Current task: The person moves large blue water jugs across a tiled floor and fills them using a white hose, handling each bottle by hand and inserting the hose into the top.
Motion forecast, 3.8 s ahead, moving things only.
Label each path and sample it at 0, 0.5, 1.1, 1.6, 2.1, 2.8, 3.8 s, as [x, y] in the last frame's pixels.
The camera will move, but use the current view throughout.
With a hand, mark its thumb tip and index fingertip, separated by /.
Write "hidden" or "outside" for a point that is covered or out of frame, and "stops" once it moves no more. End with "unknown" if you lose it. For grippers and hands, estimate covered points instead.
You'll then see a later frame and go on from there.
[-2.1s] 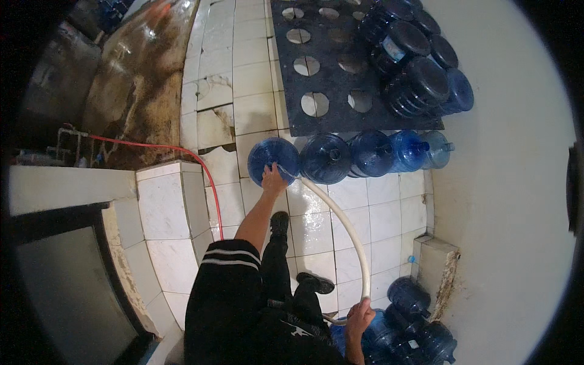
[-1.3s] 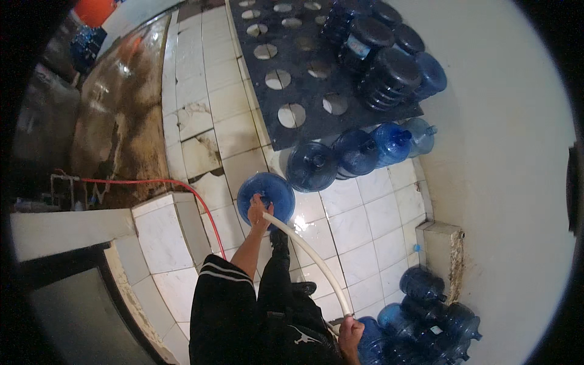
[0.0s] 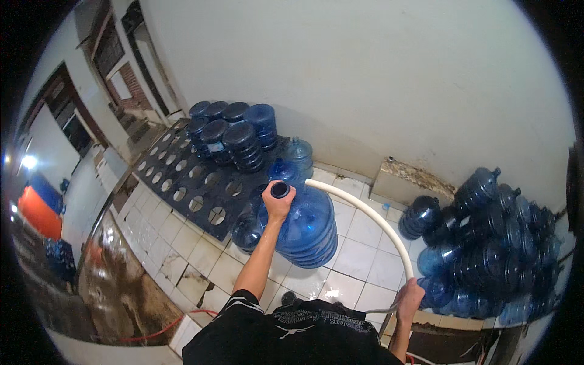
white hose: [378, 219] [373, 224] [410, 210] [432, 239] [417, 246] [416, 265] outside
blue water jug: [302, 225] [310, 219] [317, 196] [322, 190] [317, 196] [365, 238] [406, 252]
left hand: [293, 188]/[286, 186] [317, 175]/[309, 170] [246, 161]/[246, 161] [235, 154]/[236, 153] [274, 149]/[271, 149] [393, 225]/[390, 215] [423, 247]/[421, 236]
right hand: [416, 277]/[404, 295] [405, 292]/[394, 307] [422, 283]/[406, 296] [426, 313]/[409, 322] [415, 318]/[397, 327] [411, 321]/[396, 332] outside

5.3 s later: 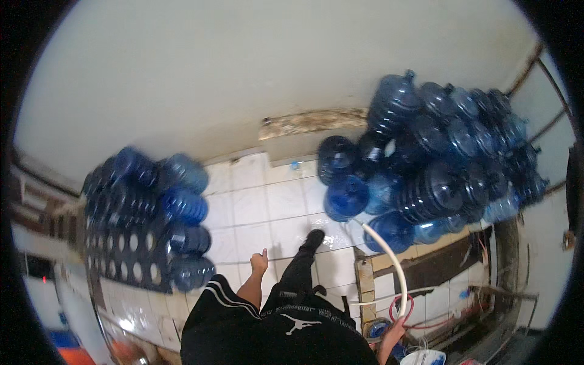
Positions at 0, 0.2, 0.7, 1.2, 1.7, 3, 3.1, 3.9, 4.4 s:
white hose: [397, 263] [375, 254] [240, 252] [177, 276] [190, 291] [182, 290] [182, 293] [211, 314] [236, 295]
gray-blue water jug: [192, 272] [192, 272] [192, 272] [192, 272] [192, 272] [179, 281] [181, 281] [185, 268] [151, 252]
left hand: [267, 250]/[263, 257] [238, 289]/[238, 299] [225, 334]/[229, 341] [188, 290]/[181, 292] [182, 274]/[173, 274] [146, 284]/[137, 283] [151, 284]/[139, 280] [115, 279]/[113, 276] [89, 286]/[89, 283]
right hand: [404, 317]/[392, 328] [394, 301]/[386, 315] [290, 285]/[303, 300] [197, 297]/[207, 312] [193, 310]/[200, 322] [241, 341]/[255, 349] [247, 345]/[260, 352] outside [290, 361]/[285, 364]

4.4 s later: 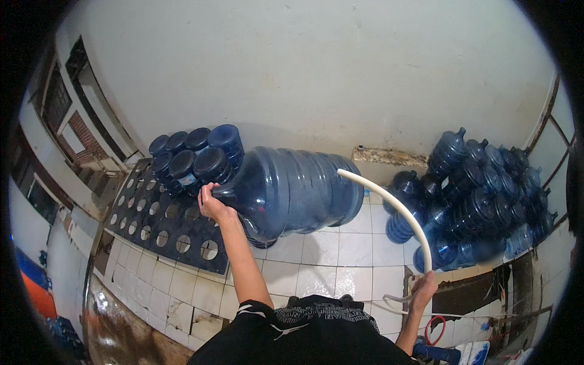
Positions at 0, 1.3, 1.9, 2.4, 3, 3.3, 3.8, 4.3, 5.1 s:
white hose: [403, 209] [358, 228] [363, 247] [419, 270] [464, 331] [465, 339] [471, 308] [457, 298] [410, 248]
gray-blue water jug: [292, 192] [288, 214] [311, 250] [342, 253] [383, 247] [396, 252] [408, 254] stops
left hand: [209, 186]/[210, 184] [285, 176]/[276, 173] [317, 217]/[310, 210] [358, 229]/[349, 223] [397, 234]/[389, 225] [409, 245]/[404, 237] [420, 251]/[415, 243] [409, 253]/[402, 245] [285, 309]/[282, 310]
right hand: [433, 268]/[422, 283] [411, 281]/[402, 297] [390, 297]/[383, 312] [421, 327]/[407, 339] outside outside [470, 325]/[459, 325] [450, 329]/[439, 330] [430, 286]/[425, 302]

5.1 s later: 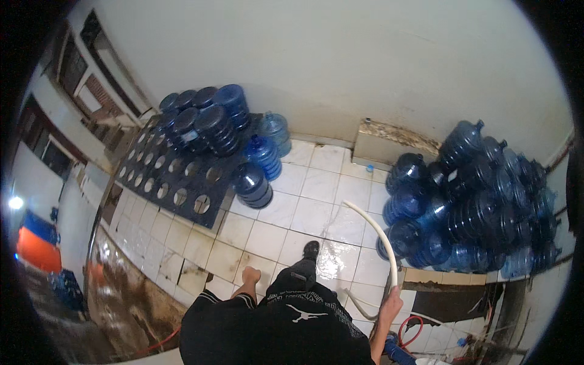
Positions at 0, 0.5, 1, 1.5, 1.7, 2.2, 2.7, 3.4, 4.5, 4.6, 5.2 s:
white hose: [384, 238] [294, 171] [275, 164] [274, 181] [272, 185] [304, 163] [346, 160] [377, 182] [375, 176] [376, 180] [394, 225]
dark blue water jug: [252, 184] [252, 184] [252, 184] [254, 191] [255, 192] [270, 179] [296, 173] [301, 160] [298, 144] [297, 144] [337, 167]
left hand: [256, 272]/[254, 272] [244, 241]/[242, 244] [249, 179]/[237, 173] [252, 184]/[244, 180] [253, 183]/[245, 180] [252, 149]/[246, 149] [306, 144]/[297, 133] [243, 117]/[242, 118] [240, 93]/[240, 93] [242, 93]/[241, 93] [358, 133]/[352, 125]
right hand: [396, 287]/[387, 304] [323, 206]/[328, 228] [290, 180]/[289, 194] [287, 192]/[289, 205] [292, 197]/[291, 210] [331, 200]/[331, 221] [387, 225]/[379, 243] [393, 260]/[377, 274] [377, 242]/[361, 255] [376, 248]/[359, 260] [369, 315]/[348, 318]

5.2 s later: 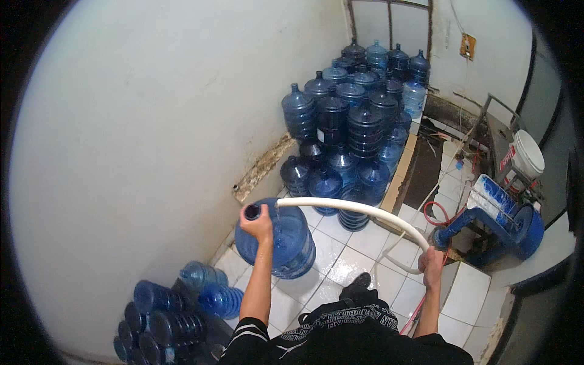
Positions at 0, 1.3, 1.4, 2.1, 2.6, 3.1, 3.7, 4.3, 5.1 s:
white hose: [362, 208] [468, 201] [465, 199] [447, 182] [443, 182] [414, 166] [332, 203] [236, 257] [264, 265]
dark blue water jug: [276, 239] [352, 142] [350, 143] [350, 149] [350, 153] stops
left hand: [261, 204]/[251, 205] [359, 111]/[351, 108] [357, 113]/[350, 111] [360, 124]/[353, 122] [361, 134]/[351, 126] [329, 182]/[317, 173] [296, 309]/[287, 316] [246, 309]/[239, 313] [224, 298]/[217, 302]
right hand: [433, 246]/[428, 265] [464, 255]/[450, 262] [460, 251]/[445, 258] [445, 225]/[431, 233] [443, 224]/[428, 234] [434, 202]/[427, 215] [378, 210]/[389, 223] [273, 249]/[290, 255] [282, 255]/[294, 261]

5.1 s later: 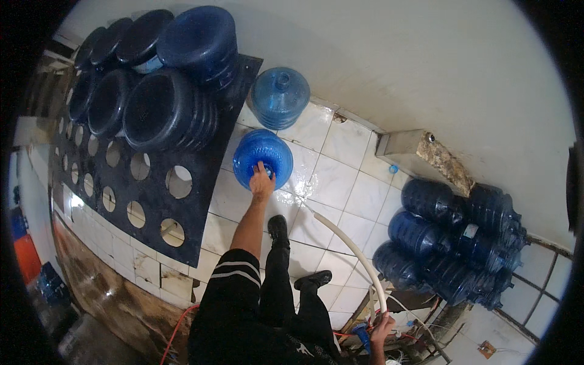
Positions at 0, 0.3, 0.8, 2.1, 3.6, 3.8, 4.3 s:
white hose: [360, 255] [366, 266] [428, 315] [462, 335] [456, 332] [455, 338] [438, 340]
bright blue water jug: [263, 161] [282, 186] [363, 250] [423, 291] [437, 297] [422, 294] [399, 274]
left hand: [273, 174]/[261, 163] [293, 193]/[280, 181] [387, 271]/[373, 264] [459, 318]/[458, 316] [478, 340]/[488, 338] [474, 314]/[480, 314] [451, 291]/[455, 282]
right hand: [388, 312]/[381, 323] [392, 323]/[385, 334] [426, 358]/[413, 361] outside outside outside outside

